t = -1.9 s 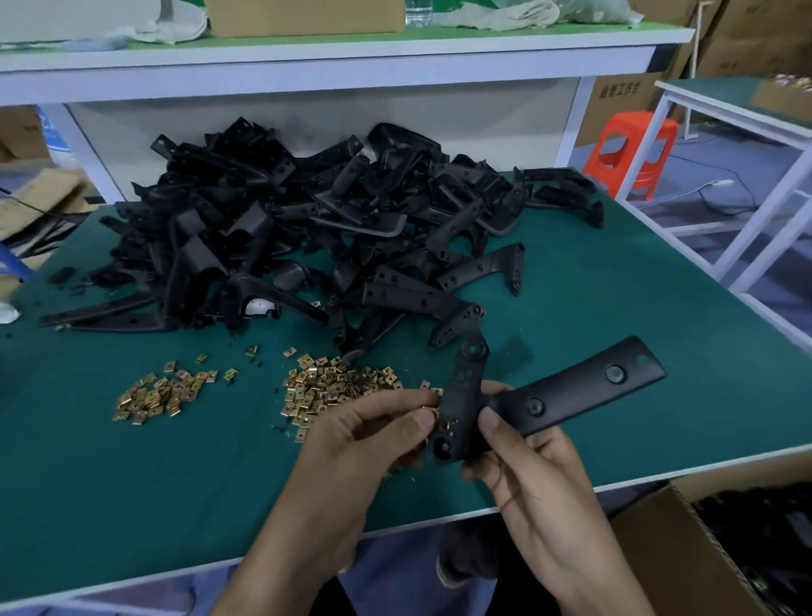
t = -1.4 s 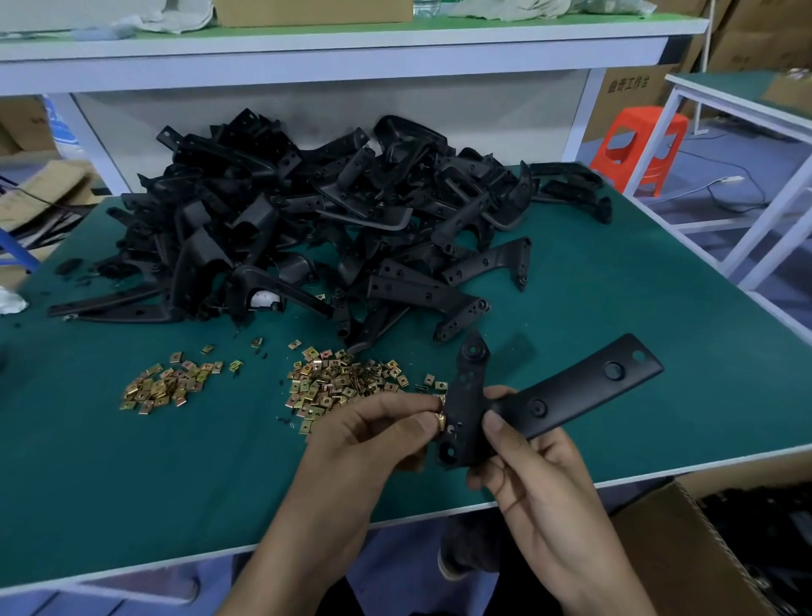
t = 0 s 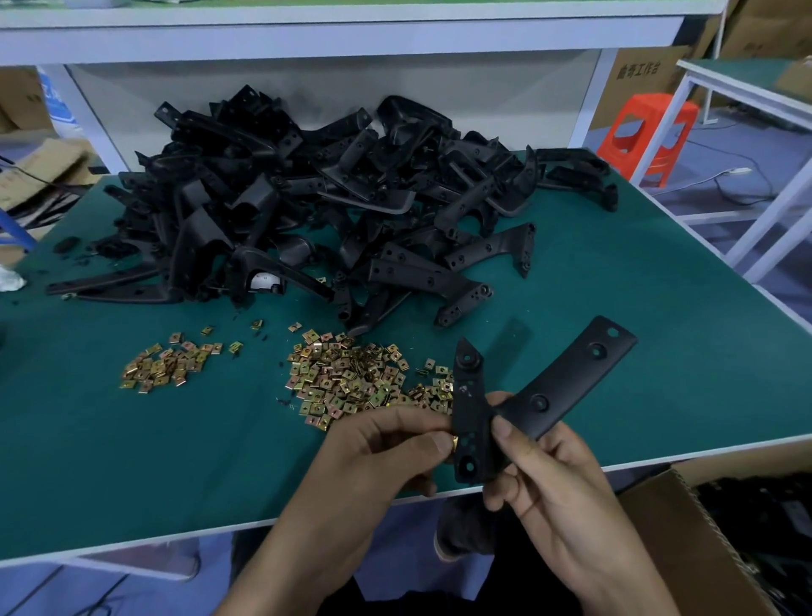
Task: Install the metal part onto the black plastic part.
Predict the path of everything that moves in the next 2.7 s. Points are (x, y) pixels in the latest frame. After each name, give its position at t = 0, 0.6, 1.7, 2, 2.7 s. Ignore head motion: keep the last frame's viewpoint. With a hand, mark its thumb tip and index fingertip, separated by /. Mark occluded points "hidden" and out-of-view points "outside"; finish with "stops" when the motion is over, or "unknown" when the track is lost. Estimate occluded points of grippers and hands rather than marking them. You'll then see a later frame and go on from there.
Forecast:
black plastic bracket: (539, 401) (550, 411) (561, 428) (563, 424) (574, 417)
brass clip nut: (454, 442) (445, 436) (464, 429) (465, 426) (475, 421)
left hand: (451, 446)/(459, 435) (443, 441)/(457, 421) (395, 375)/(386, 366) (390, 369)/(386, 371) (379, 349)/(378, 342)
right hand: (493, 432)/(480, 414) (491, 426)/(487, 403) (500, 437)/(505, 415) (501, 432)/(509, 412) (507, 422)/(509, 407)

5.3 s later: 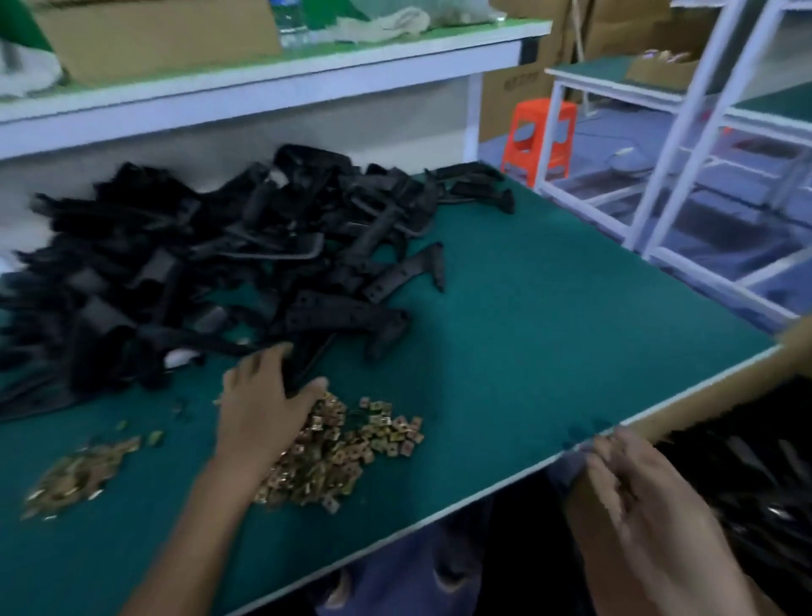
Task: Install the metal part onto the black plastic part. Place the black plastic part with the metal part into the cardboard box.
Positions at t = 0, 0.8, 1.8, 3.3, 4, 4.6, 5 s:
black plastic bracket: (308, 356) (386, 373) (536, 448) (525, 438) (515, 447) (527, 465) (560, 469)
brass clip nut: hidden hidden hidden (412, 470) (419, 486) (441, 496) (474, 482)
left hand: (319, 376)/(288, 348) (371, 378)/(379, 368) (360, 394)/(358, 400) (408, 485)/(410, 464) (418, 506)/(409, 454) (425, 485)/(428, 465) (373, 389)/(374, 389)
right hand: (614, 458)/(610, 447) (430, 468)/(470, 379) (547, 410)/(501, 375) (462, 453)/(464, 397) (440, 477)/(456, 415) (448, 496)/(477, 441) (491, 488)/(509, 441)

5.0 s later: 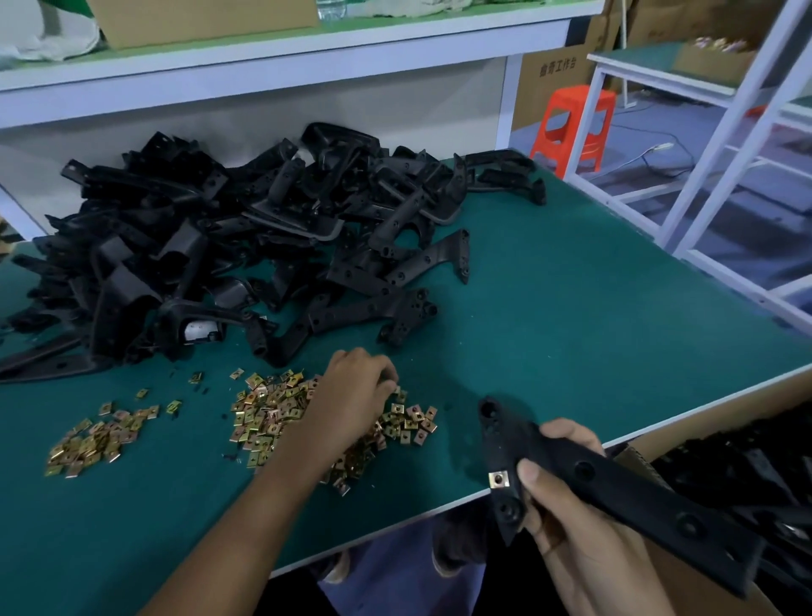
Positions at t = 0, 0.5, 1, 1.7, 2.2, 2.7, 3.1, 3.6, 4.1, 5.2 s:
black plastic bracket: (587, 474) (579, 460) (571, 467) (681, 533) hidden hidden hidden hidden hidden hidden
black plastic bracket: (362, 279) (362, 279) (362, 279) (362, 279) (362, 279) (377, 292) (434, 286) (516, 387) (530, 430) (515, 446)
brass clip nut: (499, 479) (491, 475) (477, 484) hidden hidden hidden hidden hidden hidden hidden
brass clip nut: hidden (432, 427) (455, 424) (577, 529) hidden hidden hidden hidden hidden hidden
brass clip nut: hidden hidden hidden hidden hidden hidden hidden hidden (406, 406) (420, 469)
left hand: (395, 376)/(396, 376) (436, 407)/(442, 407) (453, 430)/(443, 410) (509, 533)/(526, 521) (440, 491)/(457, 486) (329, 496)/(344, 487) (351, 429)/(361, 426) (384, 382)/(371, 388) (402, 416)/(412, 390) (417, 475)/(422, 435)
right hand: (516, 487)/(537, 441) (508, 461)/(523, 425) (498, 472)/(519, 436) (613, 549)/(602, 536) (672, 371)/(677, 357) (380, 335)/(409, 290) (434, 291)/(479, 320) (481, 421)/(482, 395) (470, 427)/(460, 392) (461, 475)/(461, 432)

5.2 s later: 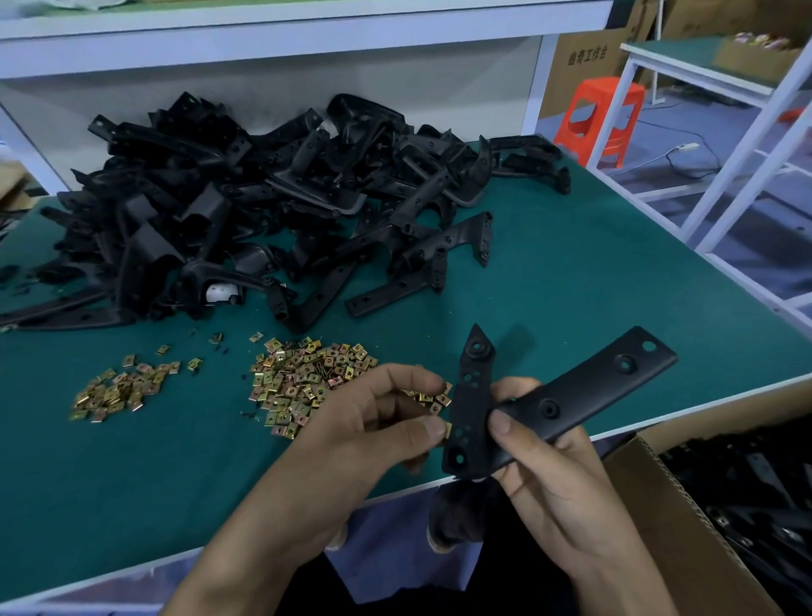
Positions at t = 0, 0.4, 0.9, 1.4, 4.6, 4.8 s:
black plastic bracket: (547, 408) (530, 422) (573, 425) (598, 413) hidden hidden
black plastic bracket: (400, 288) (400, 288) (400, 288) (400, 288) (613, 430) (604, 419)
brass clip nut: (445, 429) (458, 473) (482, 421) (496, 425) hidden hidden
left hand: (442, 435)/(449, 398) (455, 476)/(463, 412) (442, 382)/(446, 374) (435, 347)/(432, 349) (429, 380)/(432, 370) (415, 370)/(415, 365)
right hand: (489, 435)/(485, 398) (480, 460)/(478, 432) (513, 427)/(523, 414) (535, 426)/(535, 424) (592, 393)/(584, 362) (562, 419)/(559, 388)

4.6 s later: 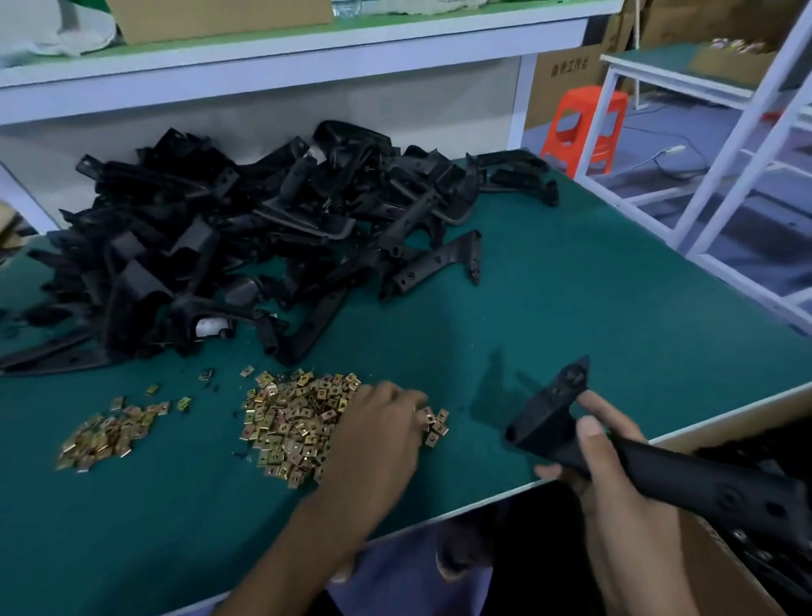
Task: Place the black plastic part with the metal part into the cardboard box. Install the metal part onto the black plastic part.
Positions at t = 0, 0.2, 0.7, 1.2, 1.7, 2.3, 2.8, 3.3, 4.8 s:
black plastic bracket: (615, 457) (607, 444) (568, 436) (547, 428) (538, 430) (523, 456) (574, 450) (561, 447) (531, 450)
brass clip nut: hidden hidden (430, 417) (437, 438) (432, 448) (422, 471) (476, 450) (467, 462) (441, 500)
left hand: (424, 410)/(427, 399) (410, 399)/(410, 392) (421, 415)/(437, 406) (430, 452)/(442, 444) (427, 454)/(434, 454) (445, 491)/(417, 434) (409, 414)/(408, 395) (404, 392)/(407, 396) (423, 446)/(420, 430)
right hand: (589, 425)/(579, 389) (561, 450)/(556, 416) (511, 452)/(509, 424) (486, 457)/(487, 422) (477, 457)/(484, 431) (455, 473)/(468, 446) (509, 460)/(520, 439) (500, 466)/(505, 446) (473, 482)/(467, 451)

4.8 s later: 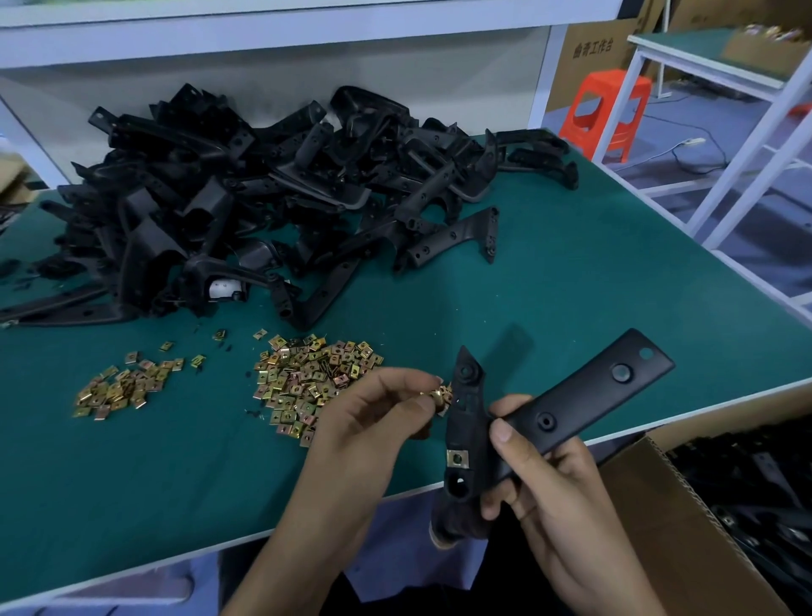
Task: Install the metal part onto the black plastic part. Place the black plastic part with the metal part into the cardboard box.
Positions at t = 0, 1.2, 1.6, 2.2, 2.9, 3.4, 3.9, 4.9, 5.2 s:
black plastic bracket: (546, 419) (672, 466) hidden hidden hidden hidden hidden hidden hidden
black plastic bracket: (459, 232) (459, 232) (459, 232) (440, 235) (511, 271) (594, 349) (581, 433) (565, 423) (562, 425)
brass clip nut: (458, 458) (611, 522) hidden hidden hidden hidden hidden hidden hidden
brass clip nut: (440, 396) (597, 462) hidden hidden hidden hidden hidden hidden hidden
right hand: (494, 440)/(483, 416) (636, 470)/(624, 451) (790, 416)/(798, 394) (461, 241)/(458, 203) (517, 285)/(531, 272) (568, 363)/(579, 369) (514, 429)/(502, 385) (504, 442)/(495, 408) (503, 442)/(490, 408)

